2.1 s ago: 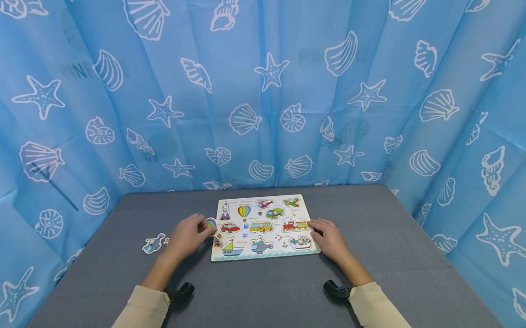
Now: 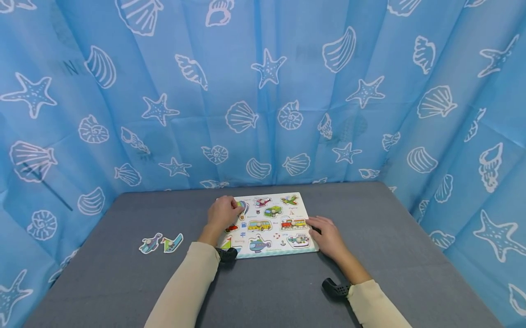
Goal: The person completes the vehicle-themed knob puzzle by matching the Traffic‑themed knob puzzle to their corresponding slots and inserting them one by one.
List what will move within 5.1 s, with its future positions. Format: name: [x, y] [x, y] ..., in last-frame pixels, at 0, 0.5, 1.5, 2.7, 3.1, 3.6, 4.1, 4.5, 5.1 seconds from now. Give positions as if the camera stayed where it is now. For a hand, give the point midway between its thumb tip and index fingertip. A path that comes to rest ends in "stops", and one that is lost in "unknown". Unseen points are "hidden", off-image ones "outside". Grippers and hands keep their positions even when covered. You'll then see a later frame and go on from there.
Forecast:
left hand: [244, 210] [246, 211] [239, 219] [196, 230] [185, 234] [177, 240] [177, 246] [177, 246] [183, 243]

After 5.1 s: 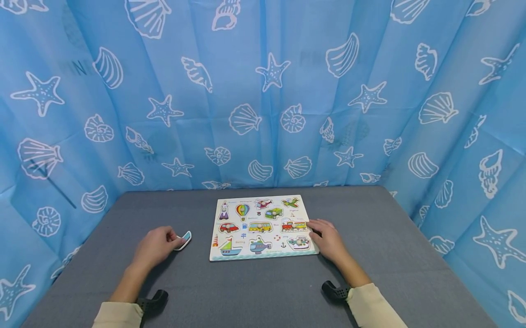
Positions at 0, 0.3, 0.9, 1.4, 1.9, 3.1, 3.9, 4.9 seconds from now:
green and blue sailboat puzzle piece: [182, 241] [187, 240] [200, 239] [212, 243] [227, 248] stops
left hand: [184, 243] [189, 242] [204, 241] [218, 245] [228, 248] [234, 249] [221, 239] [173, 233]

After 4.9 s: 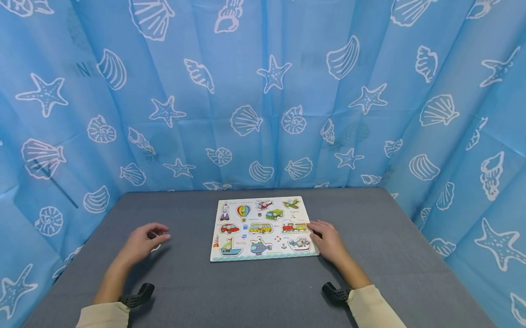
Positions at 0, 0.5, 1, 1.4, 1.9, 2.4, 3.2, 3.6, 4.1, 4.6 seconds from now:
blue submarine puzzle piece: [154, 245] [154, 245] [153, 244] [153, 243] [162, 239] [180, 234] [211, 238] [230, 244] [249, 248] [258, 247]
left hand: [174, 234] [162, 238] [158, 242] [157, 243] [166, 239] [186, 233] [218, 237] [235, 242] [255, 247] [263, 247]

